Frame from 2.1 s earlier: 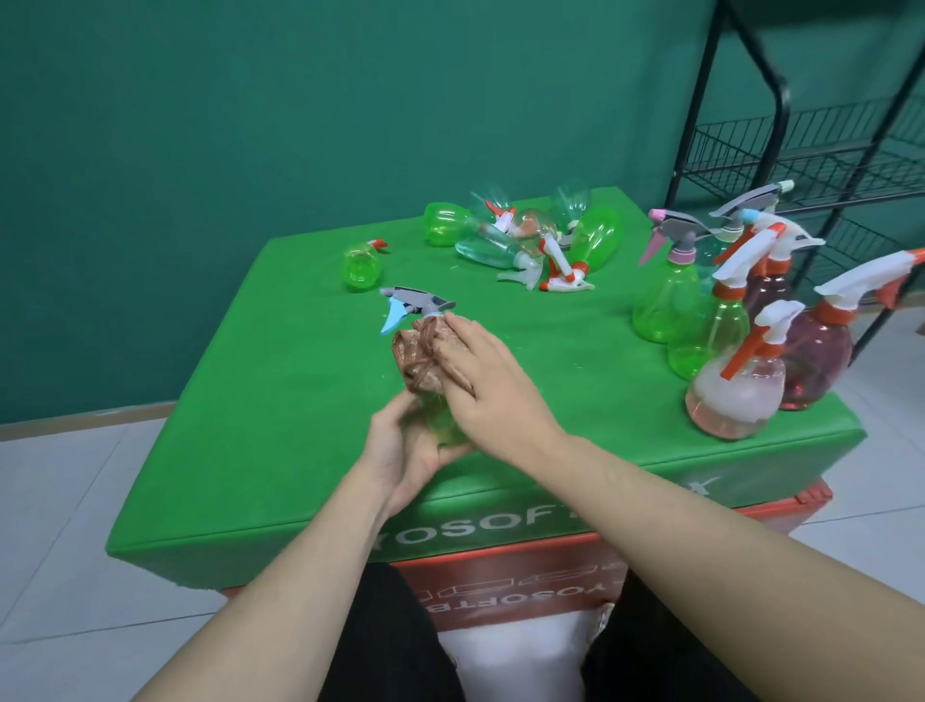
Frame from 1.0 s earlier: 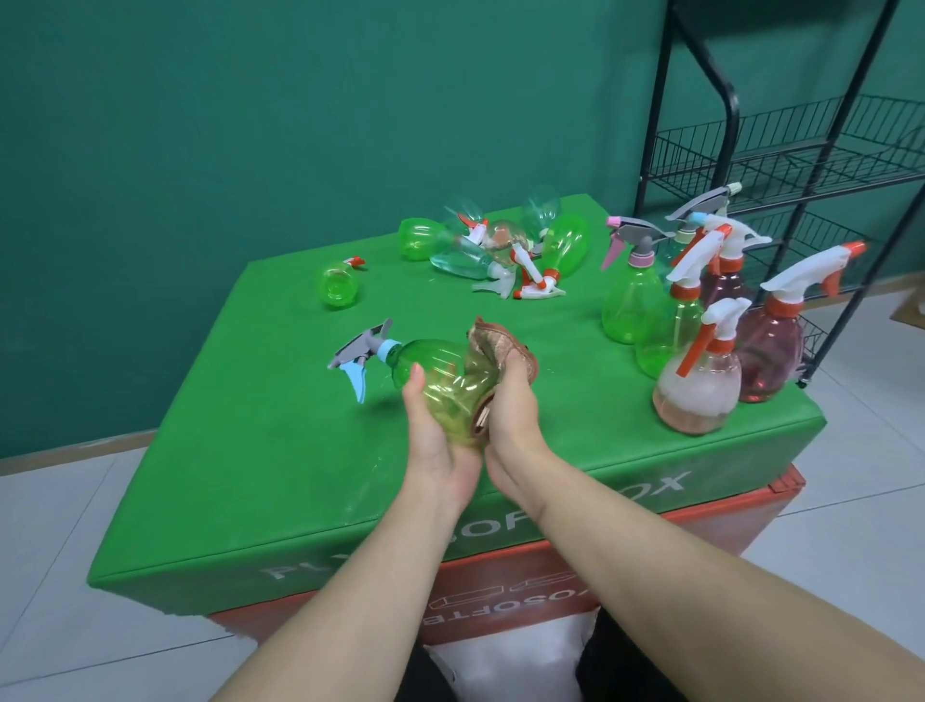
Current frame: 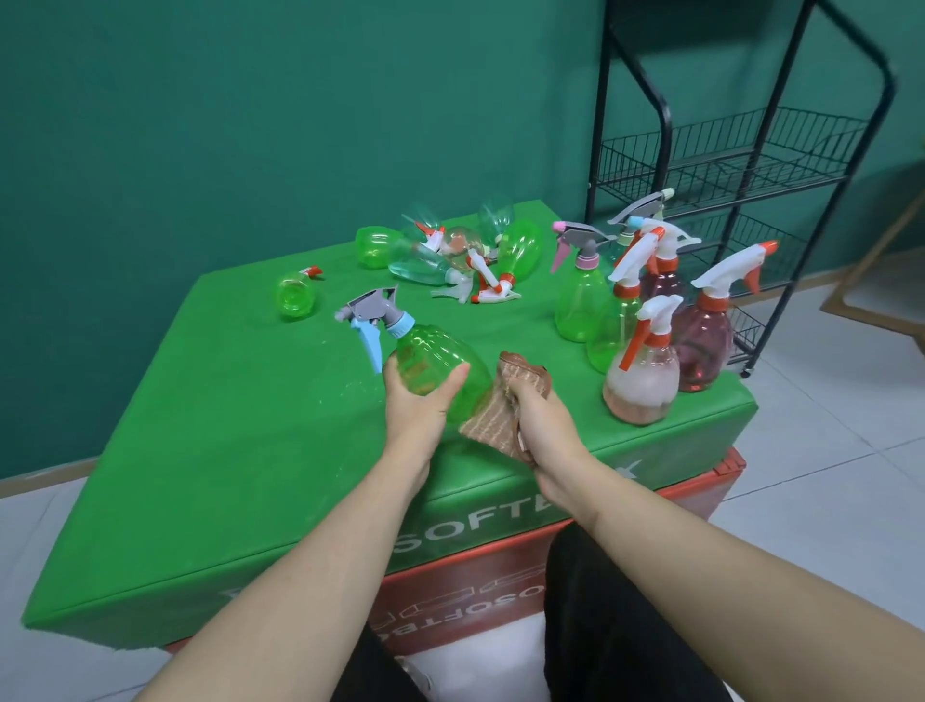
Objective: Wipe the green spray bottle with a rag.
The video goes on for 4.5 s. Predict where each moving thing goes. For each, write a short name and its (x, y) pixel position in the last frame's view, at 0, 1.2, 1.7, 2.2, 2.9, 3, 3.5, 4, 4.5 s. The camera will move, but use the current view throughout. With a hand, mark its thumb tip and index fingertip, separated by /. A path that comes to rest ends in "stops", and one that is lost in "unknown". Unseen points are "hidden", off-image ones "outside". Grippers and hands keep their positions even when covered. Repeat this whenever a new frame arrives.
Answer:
green spray bottle with grey head and blue trigger: (429, 359) (548, 315) (549, 323) stops
brown striped rag: (506, 408) (568, 406) (513, 407) (441, 366) (458, 335) (459, 334) (457, 348) (434, 379) (403, 381)
clear spray bottle with white and orange head: (465, 248) (465, 248) (465, 248) (465, 248) (465, 248) (466, 243) (423, 279) (327, 341) (342, 386)
teal spray bottle with grey head: (423, 268) (423, 268) (423, 268) (423, 268) (423, 268) (423, 268) (382, 274) (361, 279) (361, 279)
green spray bottle with white and orange head: (517, 253) (517, 253) (517, 253) (517, 253) (517, 253) (517, 253) (482, 268) (473, 275) (473, 275)
left hand: (470, 362)/(397, 347) (582, 337)/(518, 303) (491, 355)/(484, 348) (399, 351)/(398, 344) (477, 279)/(497, 263) (472, 288)/(483, 276) (432, 304)/(444, 300) (363, 348)/(375, 330) (354, 367)/(363, 339)
right hand: (506, 380)/(495, 385) (564, 384)/(554, 384) (510, 389)/(504, 390) (438, 351)/(433, 352) (457, 322)/(450, 326) (459, 321)/(452, 324) (455, 332)/(452, 334) (431, 362)/(428, 368) (395, 359)/(389, 367)

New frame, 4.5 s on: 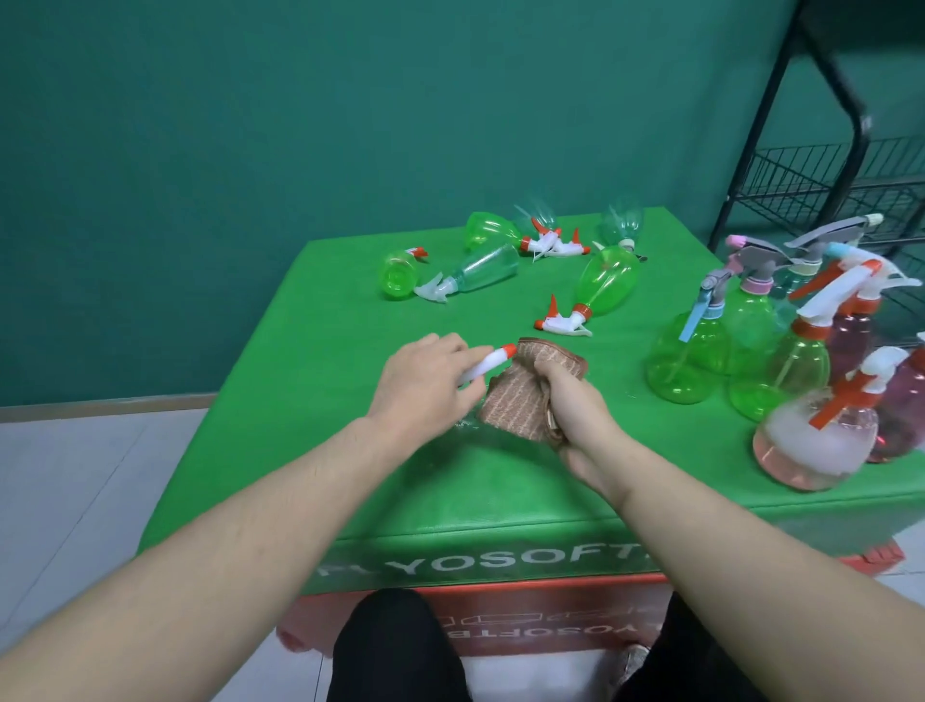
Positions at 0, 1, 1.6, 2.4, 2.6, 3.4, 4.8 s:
brown striped rag: (529, 389) (539, 385) (538, 398) (493, 385) (518, 382) (511, 374) (498, 386)
clear spray bottle with white and orange head: (451, 379) (442, 405) (449, 410) (446, 428) (443, 416) (449, 414) (424, 406)
left hand: (483, 366)/(494, 337) (521, 434)/(505, 370) (465, 436)/(457, 372) (455, 458)/(462, 391) (451, 445)/(455, 381) (460, 439)/(457, 377) (438, 433)/(413, 376)
right hand: (526, 363)/(515, 370) (522, 383)/(517, 382) (546, 355)/(518, 364) (519, 367)/(478, 370) (537, 361)/(503, 356) (523, 347)/(491, 355) (499, 372)/(485, 378)

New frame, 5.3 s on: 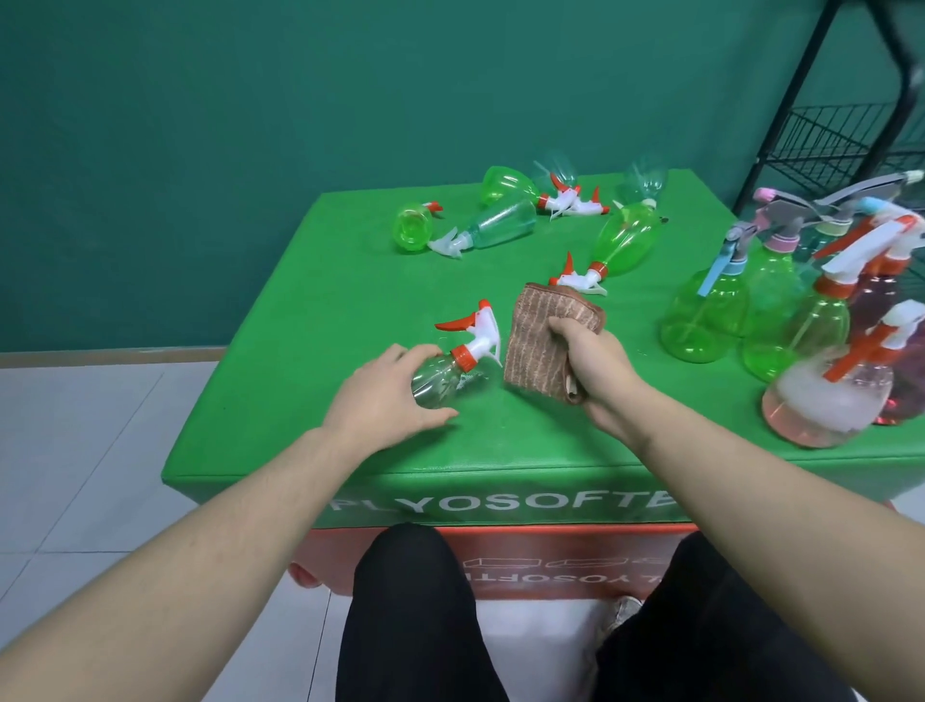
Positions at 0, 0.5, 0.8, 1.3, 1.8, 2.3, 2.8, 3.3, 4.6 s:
brown striped rag: (546, 342) (488, 320) (494, 358) (499, 343) (477, 329) (478, 349) (461, 343) (503, 326) (485, 354)
clear spray bottle with white and orange head: (441, 376) (443, 386) (444, 385) (449, 387) (452, 387) (455, 392) (454, 391) (452, 394) (450, 365)
left hand: (461, 410)/(439, 339) (457, 415)/(447, 346) (461, 411)/(449, 346) (463, 412)/(453, 349) (466, 409)/(457, 351) (470, 411)/(460, 351) (467, 411)/(457, 355) (465, 420)/(458, 356) (454, 408)/(429, 331)
right hand: (547, 323)/(542, 327) (488, 350)/(493, 370) (500, 400)/(483, 359) (507, 378)/(506, 366) (471, 358)/(472, 343) (483, 363)/(491, 366) (459, 350)/(469, 363) (504, 314)/(506, 351) (491, 327)/(464, 328)

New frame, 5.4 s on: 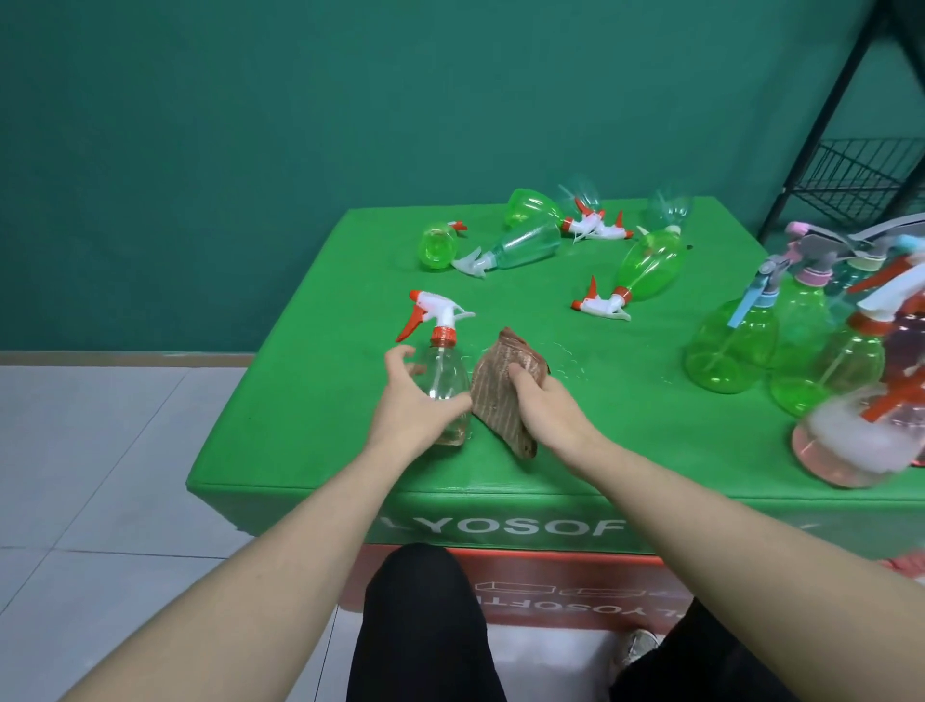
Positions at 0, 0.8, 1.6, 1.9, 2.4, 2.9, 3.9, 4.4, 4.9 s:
brown striped rag: (506, 389) (445, 333) (437, 374) (426, 399) (429, 339) (427, 383) (415, 357) (419, 386) (417, 380)
clear spray bottle with white and orange head: (444, 382) (447, 403) (437, 410) (434, 399) (431, 404) (435, 402) (428, 398) stops
left hand: (470, 396)/(419, 343) (432, 373)/(457, 375) (431, 390)/(461, 387) (410, 385)/(457, 402) (418, 381)/(453, 379) (413, 387)/(456, 389) (414, 383)/(442, 370) (401, 378)/(451, 382) (416, 383)/(454, 383)
right hand: (507, 361)/(491, 395) (433, 365)/(431, 366) (430, 408)/(416, 397) (423, 461)/(398, 436) (421, 354)/(413, 341) (418, 423)/(402, 395) (397, 352)/(414, 324) (428, 420)/(416, 383) (414, 395)/(417, 374)

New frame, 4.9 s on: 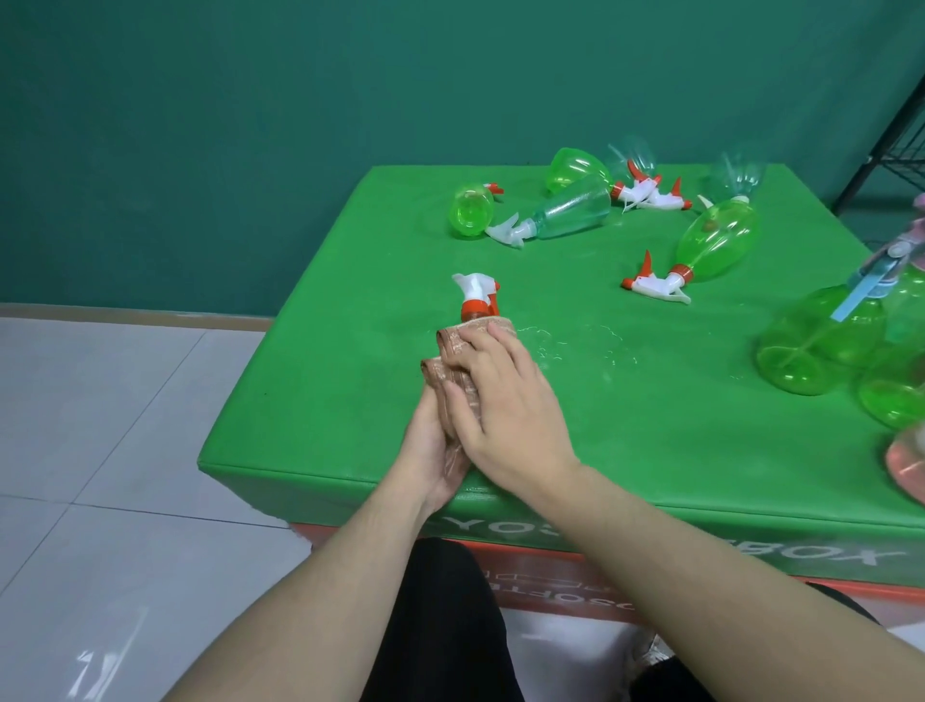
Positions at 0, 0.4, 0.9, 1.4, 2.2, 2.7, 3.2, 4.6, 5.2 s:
brown striped rag: (454, 363) (467, 374) (478, 414) (484, 380) (489, 425) (496, 387) (478, 405) (469, 410) (469, 379)
left hand: (451, 365)/(493, 366) (457, 369)/(478, 358) (467, 369)/(461, 350) (488, 375)/(476, 348) (477, 376)/(466, 352) (495, 386)/(479, 352) (478, 362)/(480, 362) (463, 352)/(468, 365) (470, 368)/(484, 359)
right hand: (451, 381)/(454, 356) (469, 333)/(463, 300) (481, 416)/(474, 365) (488, 328)/(480, 301) (491, 416)/(487, 361) (498, 330)/(489, 306) (491, 391)/(476, 349) (480, 397)/(467, 355) (480, 361)/(472, 325)

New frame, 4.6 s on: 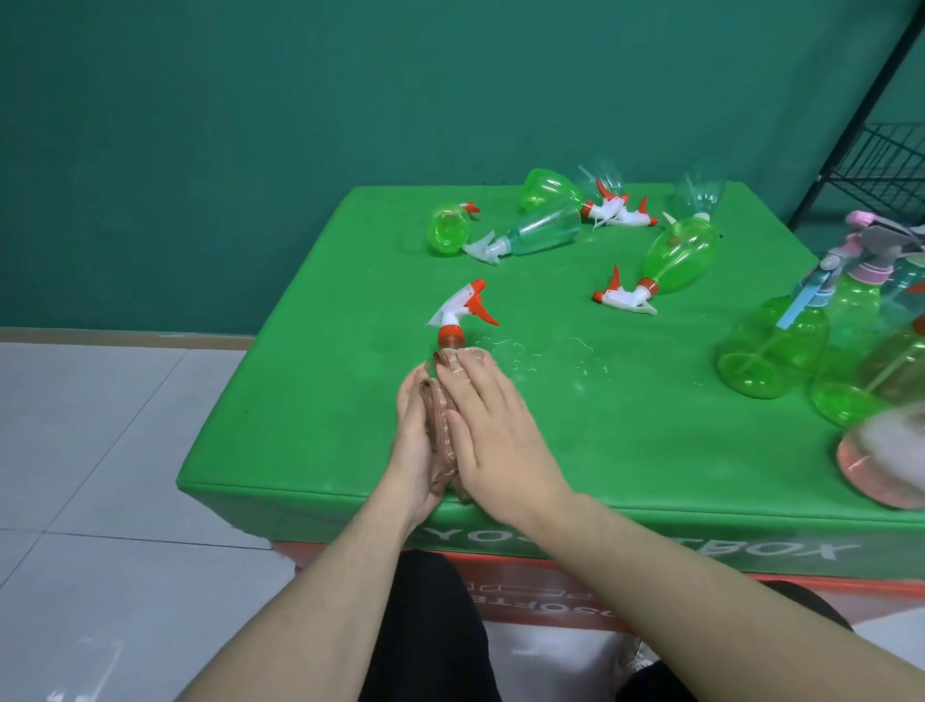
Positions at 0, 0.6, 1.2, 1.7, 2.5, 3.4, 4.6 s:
brown striped rag: (444, 421) (444, 391) (435, 396) (460, 417) (432, 407) (564, 393) (612, 481)
clear spray bottle with white and orange head: (445, 395) (447, 387) (439, 390) (447, 384) (430, 399) (532, 373) (610, 381)
left hand: (438, 365)/(446, 378) (445, 381)/(460, 372) (433, 371)/(451, 380) (440, 374)/(452, 378) (419, 381)/(461, 377) (554, 374)/(542, 360) (653, 421)/(585, 355)
right hand: (454, 408)/(442, 368) (453, 374)/(446, 339) (450, 381)/(440, 347) (454, 437)/(442, 387) (447, 388)/(438, 351) (575, 349)/(540, 353) (647, 402)/(606, 407)

